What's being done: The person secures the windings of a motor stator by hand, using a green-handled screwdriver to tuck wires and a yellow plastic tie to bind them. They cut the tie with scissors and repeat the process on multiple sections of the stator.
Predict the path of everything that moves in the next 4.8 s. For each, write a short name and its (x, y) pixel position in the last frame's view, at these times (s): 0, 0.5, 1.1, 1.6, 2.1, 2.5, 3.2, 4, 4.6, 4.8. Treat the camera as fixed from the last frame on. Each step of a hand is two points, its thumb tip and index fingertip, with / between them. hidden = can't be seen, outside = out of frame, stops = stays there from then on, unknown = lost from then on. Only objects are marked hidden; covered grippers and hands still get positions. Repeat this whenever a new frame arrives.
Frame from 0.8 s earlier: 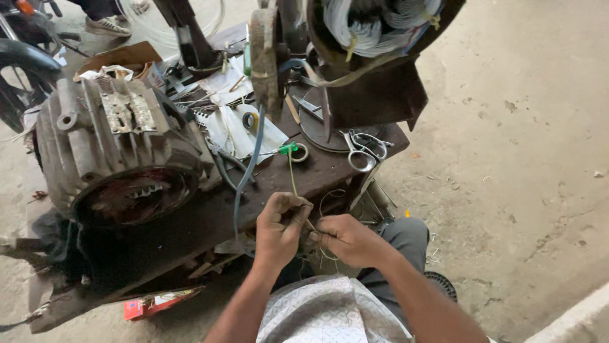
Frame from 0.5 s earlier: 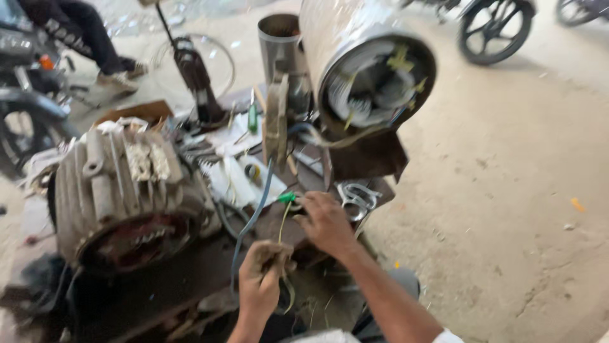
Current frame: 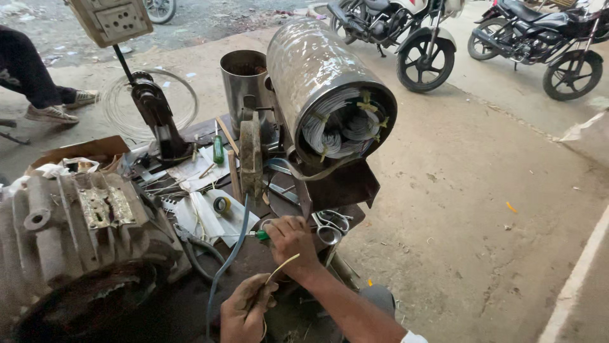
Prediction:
short green-handled screwdriver: (261, 234) (406, 247) (400, 215) (388, 198) (380, 193) (373, 189) (344, 201) (377, 187) (397, 168) (398, 169)
yellow plastic tie: (281, 267) (287, 278) (288, 290) (299, 301) (301, 302) (304, 305) (300, 275) (308, 293) (320, 297) (320, 296)
left hand: (265, 290)/(268, 279) (267, 294)/(271, 290) (270, 306)/(272, 301) (279, 314)/(281, 309) (281, 312)/(282, 311) (286, 318)/(286, 313) (267, 290)/(265, 281) (283, 307)/(282, 300) (297, 310)/(296, 306) (297, 309)/(297, 304)
right hand: (275, 238)/(268, 226) (411, 257)/(423, 243) (394, 223)/(413, 213) (380, 202)/(397, 188) (373, 195)/(391, 190) (360, 187)/(381, 184) (334, 207)/(350, 199) (361, 190)/(383, 193) (405, 166)/(413, 173) (410, 163)/(415, 172)

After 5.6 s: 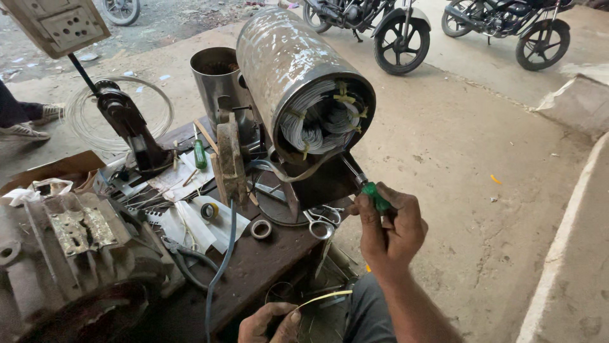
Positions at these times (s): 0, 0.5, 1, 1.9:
yellow plastic tie: (319, 298) (322, 289) (287, 287) (307, 294)
left hand: (296, 314)/(295, 313) (297, 303)/(298, 302) (249, 255)/(248, 251) (266, 274)/(271, 275)
right hand: (362, 199)/(375, 193) (356, 201)/(372, 191) (303, 332)/(286, 300) (375, 333)/(372, 337)

